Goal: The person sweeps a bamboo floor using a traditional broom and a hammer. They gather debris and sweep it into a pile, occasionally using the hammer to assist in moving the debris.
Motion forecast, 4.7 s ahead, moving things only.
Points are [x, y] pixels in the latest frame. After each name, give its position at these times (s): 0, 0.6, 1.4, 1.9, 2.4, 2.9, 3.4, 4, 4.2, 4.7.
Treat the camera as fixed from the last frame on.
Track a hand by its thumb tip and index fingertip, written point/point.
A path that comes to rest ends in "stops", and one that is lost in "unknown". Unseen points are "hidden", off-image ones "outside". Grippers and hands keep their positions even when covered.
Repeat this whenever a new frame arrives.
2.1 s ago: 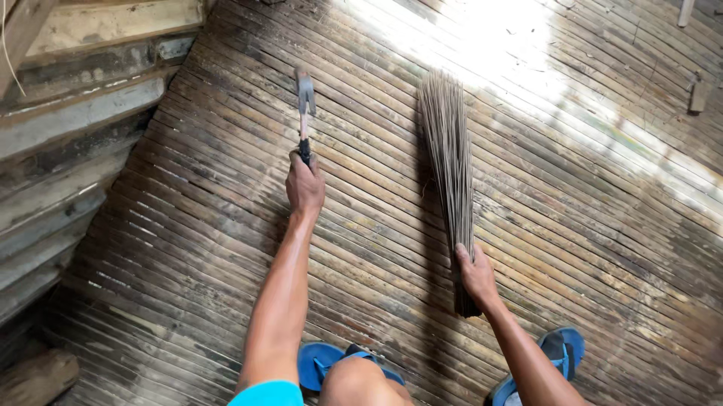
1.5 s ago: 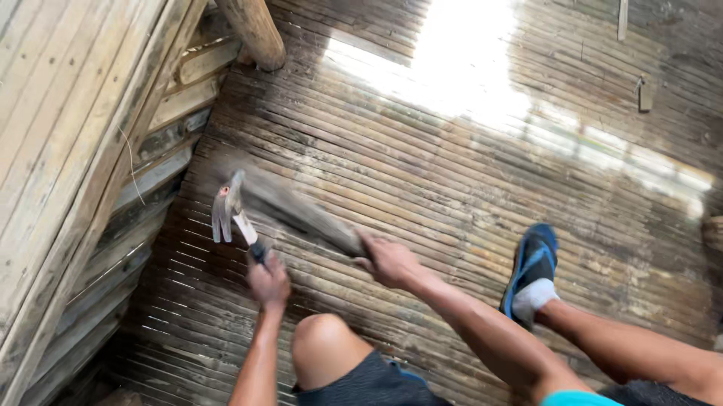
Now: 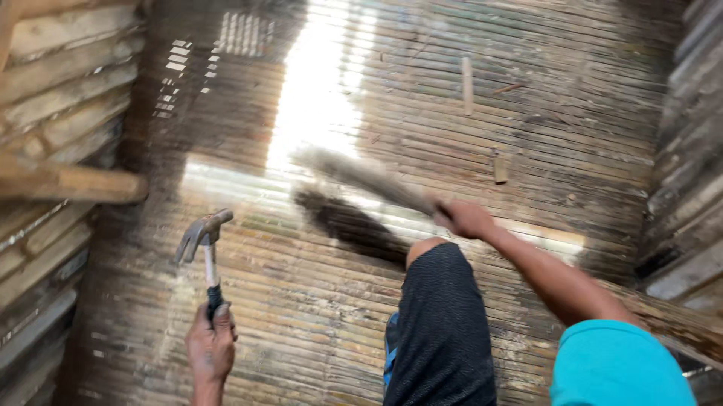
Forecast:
claw hammer: [210, 262] [276, 241] [349, 238] [363, 212] [348, 197] [350, 217] [331, 212] [318, 200] [305, 194] [261, 187]
stick broom: [373, 183] [367, 252] [384, 255] [384, 255] [496, 232] [485, 193] [518, 197] [432, 192] [423, 159] [387, 251]
small wood block: [500, 168] [500, 168] [500, 168] [500, 168] [500, 168] [500, 168] [500, 168] [476, 131] hidden hidden
left hand: [224, 306]/[226, 312] [283, 278]/[283, 288] [335, 262]/[330, 268] [346, 241]/[336, 246] [342, 235]/[342, 236] [341, 253]/[337, 259] [326, 247]/[327, 253] [319, 236]/[318, 245] [308, 231]/[309, 238] [278, 225]/[280, 231]
right hand: [436, 220]/[434, 208] [433, 272]/[425, 253] [540, 182]/[546, 178] [469, 285]/[494, 263] [452, 307]/[481, 301] [439, 208]/[466, 218] [476, 195]/[506, 214] [371, 208]/[412, 210] [374, 203]/[415, 192] [448, 280]/[458, 264]

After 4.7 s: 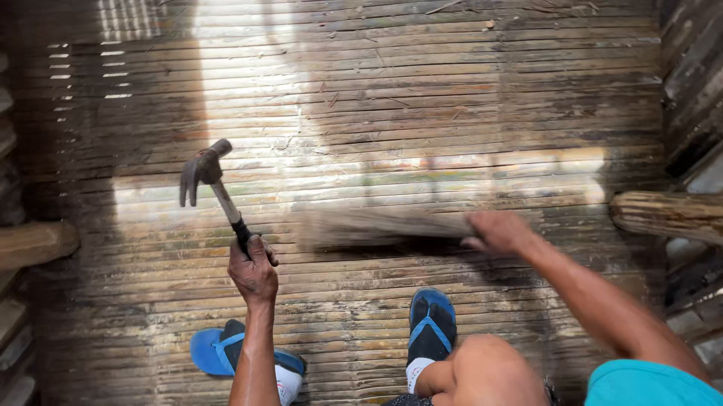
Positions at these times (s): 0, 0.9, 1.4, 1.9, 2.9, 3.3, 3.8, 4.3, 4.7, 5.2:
claw hammer: [223, 197] [179, 208] [284, 177] [309, 184] [176, 187] [19, 245] [223, 161] [122, 92] [16, 175] [89, 299]
stick broom: [390, 229] [370, 132] [430, 144] [418, 158] [393, 192] [364, 85] [384, 130] [308, 127] [254, 227] [213, 303]
left hand: [256, 235]/[261, 242] [226, 244]/[230, 243] [293, 197]/[291, 199] [316, 204]/[306, 203] [231, 217]/[230, 211] [147, 254]/[139, 230] [251, 183]/[247, 188] [153, 136]/[150, 146] [67, 222]/[74, 226] [132, 317]/[138, 311]
right hand: [463, 241]/[468, 221] [423, 167]/[443, 150] [447, 178]/[463, 177] [438, 206]/[447, 199] [472, 220]/[478, 193] [427, 126]/[454, 115] [439, 174]/[453, 170] [395, 178]/[413, 163] [348, 223]/[360, 208] [308, 282]/[320, 260]

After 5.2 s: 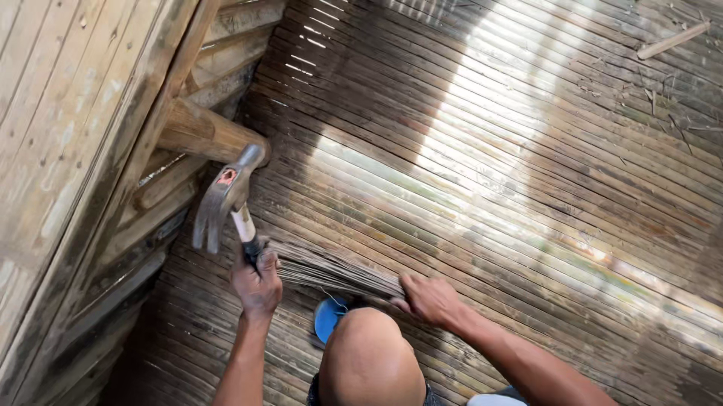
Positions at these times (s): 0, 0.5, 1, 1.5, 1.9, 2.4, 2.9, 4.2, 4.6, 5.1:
claw hammer: [239, 214] [250, 246] [258, 246] [281, 151] [329, 120] [298, 152] [303, 172] [305, 61] [338, 84] [434, 129]
stick broom: [333, 274] [378, 165] [317, 172] [476, 174] [445, 198] [402, 165] [358, 160] [448, 194] [614, 149] [590, 232]
left hand: [269, 251]/[265, 245] [275, 281]/[272, 278] [280, 283]/[280, 285] [317, 158]/[308, 145] [346, 137]/[341, 131] [307, 193]/[304, 186] [307, 209]/[302, 202] [300, 113]/[296, 105] [427, 95]/[419, 91] [448, 153]/[444, 147]
right hand: [400, 294]/[415, 278] [408, 216]/[419, 216] [362, 196]/[371, 203] [464, 222]/[462, 225] [440, 253]/[456, 241] [457, 221]/[468, 209] [413, 198]/[426, 180] [507, 225]/[521, 213] [632, 236]/[652, 228] [609, 323]/[628, 318]

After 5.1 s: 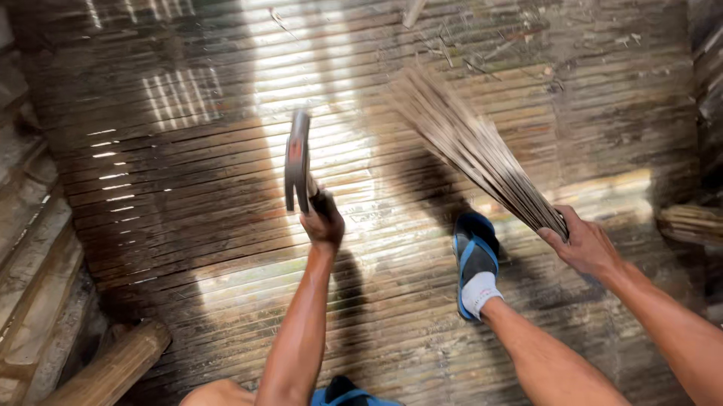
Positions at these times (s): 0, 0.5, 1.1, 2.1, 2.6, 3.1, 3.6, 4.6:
claw hammer: [306, 178] [237, 188] [236, 211] [145, 200] [101, 186] [152, 124] [184, 269] [220, 259]
stick broom: [486, 164] [430, 201] [370, 188] outside [242, 152] [312, 86] [250, 181] [200, 44]
left hand: [332, 189]/[326, 185] [269, 225]/[261, 225] [278, 242]/[268, 246] [177, 234]/[165, 232] [124, 209]/[121, 202] [178, 140]/[171, 141] [218, 256]/[222, 251] [245, 275]/[247, 274]
right hand: [541, 233]/[553, 213] [489, 203]/[496, 187] [434, 163]/[435, 150] [427, 51]/[436, 49] [310, 163]/[323, 153] [348, 130]/[353, 122] [324, 172]/[319, 149] [244, 75]/[264, 76]

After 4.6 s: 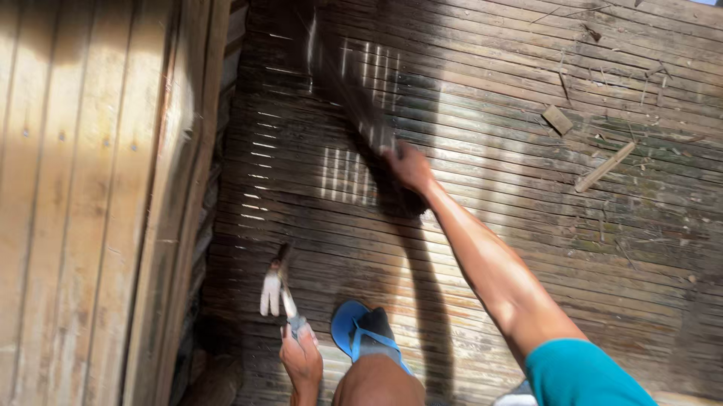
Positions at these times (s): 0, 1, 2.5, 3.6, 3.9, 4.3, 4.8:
claw hammer: [286, 299] [312, 185] [277, 195] [292, 256] [311, 249] [376, 245] [396, 267]
stick broom: [356, 107] [435, 147] [365, 204] [555, 190] [541, 363] [610, 190] [576, 215]
flat bamboo strip: [606, 166] [606, 166] [606, 166] [606, 166] [606, 166] [694, 141] outside
left hand: [304, 327]/[303, 322] [315, 225]/[307, 213] [305, 238]/[305, 244] [302, 296]/[296, 302] [312, 290]/[303, 285] [350, 282]/[346, 263] [374, 295]/[366, 280]
right hand: [383, 149]/[395, 150] [453, 202]/[454, 205] [413, 255]/[429, 242] [625, 256]/[644, 256] [607, 375]/[605, 345] [692, 263]/[709, 259] [642, 267]/[650, 253]

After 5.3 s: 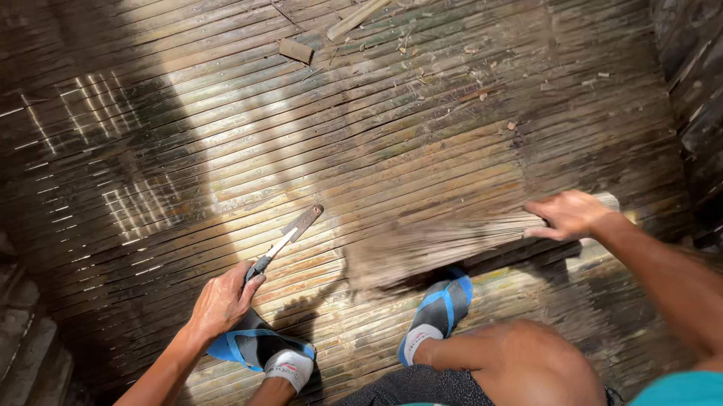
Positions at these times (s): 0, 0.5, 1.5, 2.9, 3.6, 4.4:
claw hammer: [279, 245] [273, 166] [348, 162] [295, 154] [276, 155] [260, 131]
stick broom: [463, 239] [540, 86] [447, 294] [437, 265] [491, 302] [533, 144]
left hand: [260, 278]/[253, 273] [237, 195]/[233, 181] [325, 186]/[320, 177] [269, 194]/[257, 197] [250, 197]/[239, 199] [251, 180]/[243, 184]
right hand: [529, 228]/[531, 198] [591, 163]/[616, 162] [383, 274]/[423, 307] [367, 241]/[404, 274] [443, 260]/[464, 293] [464, 145]/[508, 162]

